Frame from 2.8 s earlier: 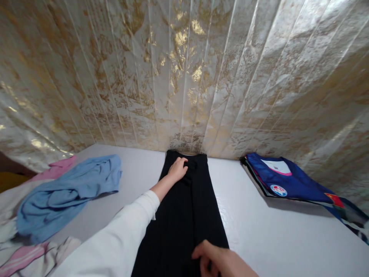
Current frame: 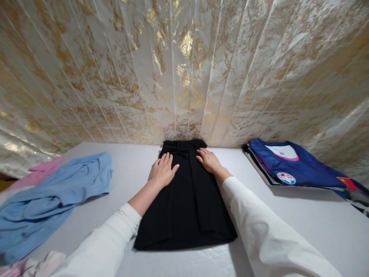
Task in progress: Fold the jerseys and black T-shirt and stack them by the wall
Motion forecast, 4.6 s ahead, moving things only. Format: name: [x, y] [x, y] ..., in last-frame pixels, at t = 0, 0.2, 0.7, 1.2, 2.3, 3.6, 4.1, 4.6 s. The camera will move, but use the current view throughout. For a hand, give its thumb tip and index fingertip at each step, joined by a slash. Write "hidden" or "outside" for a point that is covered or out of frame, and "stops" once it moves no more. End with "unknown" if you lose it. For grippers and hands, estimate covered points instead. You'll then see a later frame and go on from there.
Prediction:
black T-shirt: [184, 192] [185, 193] [184, 191] [185, 191] [185, 192] [191, 198] stops
left hand: [178, 164]/[173, 155] [178, 166]/[174, 156] [190, 217]/[200, 220] [201, 237]/[204, 237] [221, 235]/[221, 233] [200, 166]/[202, 162] [197, 161]/[194, 157] [188, 155]/[188, 159]
right hand: [199, 154]/[198, 150] [198, 167]/[195, 160] [236, 227]/[229, 227] [234, 230]/[228, 234] [247, 243]/[247, 242] [253, 246]/[246, 242] [248, 240]/[239, 237] [253, 246]/[244, 243]

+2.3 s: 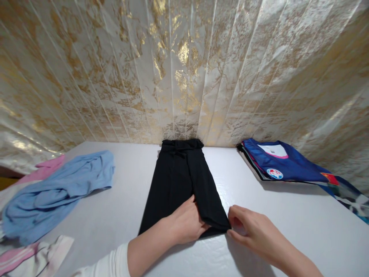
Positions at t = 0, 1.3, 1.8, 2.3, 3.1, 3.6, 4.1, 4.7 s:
black T-shirt: [181, 186] [187, 192] [186, 192] [185, 193] [182, 185] stops
left hand: [213, 222]/[213, 222] [196, 163]/[198, 160] [193, 159]/[191, 156] [185, 154]/[185, 157] [210, 228]/[207, 222] [209, 237]/[206, 234] [215, 255]/[209, 230] [196, 227]/[199, 207]
right hand: [237, 230]/[236, 228] [242, 232]/[235, 229] [237, 227]/[230, 225] [242, 233]/[234, 230] [238, 228]/[228, 219] [242, 230]/[230, 223] [245, 238]/[234, 233] [219, 231]/[208, 231]

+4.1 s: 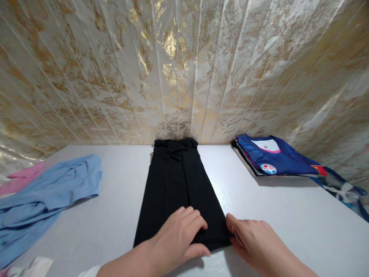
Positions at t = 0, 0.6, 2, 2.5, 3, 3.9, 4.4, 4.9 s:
left hand: [212, 260]/[205, 234] [191, 231]/[194, 210] [202, 255]/[210, 247] [207, 243]/[205, 243] [209, 242]/[207, 243] [207, 246]/[208, 243] [209, 247]/[208, 242] [210, 250]/[207, 245]
right hand: [242, 237]/[231, 234] [215, 233]/[204, 235] [238, 237]/[218, 235] [240, 235]/[230, 231] [240, 230]/[234, 234] [241, 232]/[234, 230] [240, 232]/[228, 224] [242, 227]/[232, 222]

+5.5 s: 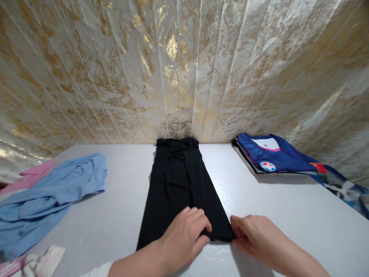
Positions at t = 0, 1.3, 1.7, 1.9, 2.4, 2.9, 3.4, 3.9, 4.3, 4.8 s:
black T-shirt: [180, 191] [180, 195] [179, 199] [180, 198] [182, 204] [180, 194] [178, 199] [174, 209] [175, 190] [175, 185]
right hand: [245, 238]/[241, 240] [186, 176]/[188, 163] [178, 171]/[180, 161] [178, 173]/[179, 162] [176, 175]/[182, 161] [178, 165]/[179, 153] [175, 229]/[178, 198] [191, 227]/[183, 214] [204, 151]/[192, 149] [196, 151]/[191, 152]

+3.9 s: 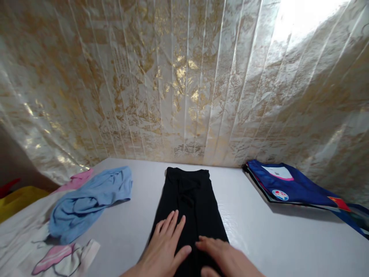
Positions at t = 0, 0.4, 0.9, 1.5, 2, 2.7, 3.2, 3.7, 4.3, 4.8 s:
black T-shirt: [189, 223] [188, 208] [189, 203] [191, 201] [188, 204] [184, 201] [189, 200] [189, 204] [195, 202] [198, 200]
left hand: [188, 242]/[186, 216] [184, 174]/[182, 177] [188, 174]/[186, 175] [186, 178]/[191, 171] [179, 177]/[179, 178] [168, 176]/[174, 174] [172, 171]/[178, 169] [173, 169]/[176, 169] [199, 194]/[205, 187] [198, 194]/[206, 186]
right hand: [205, 243]/[197, 230] [215, 173]/[205, 170] [208, 172]/[204, 173] [204, 169]/[203, 170] [200, 168]/[200, 170] [187, 191]/[183, 187] [215, 181]/[212, 178] [201, 180]/[196, 176] [223, 184]/[226, 184] [222, 170]/[224, 170]

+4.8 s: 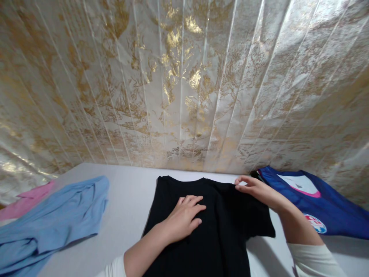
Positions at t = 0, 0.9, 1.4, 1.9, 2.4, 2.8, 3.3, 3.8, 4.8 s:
black T-shirt: [199, 232] [185, 231] [184, 233] [182, 233] [180, 232] [180, 233] [181, 234] [186, 234] [188, 237]
left hand: [199, 222]/[209, 209] [182, 187]/[183, 182] [176, 190]/[176, 187] [165, 195]/[173, 192] [166, 190]/[169, 193] [167, 193]/[172, 194] [166, 190]/[175, 193] [185, 214]/[192, 209] [186, 233]/[188, 233]
right hand: [233, 187]/[234, 185] [211, 176]/[205, 174] [211, 179]/[204, 178] [190, 222]/[184, 215] [190, 228]/[182, 227] [189, 237]/[176, 235] [195, 218]/[187, 213] [205, 204]/[201, 192] [205, 232]/[201, 230]

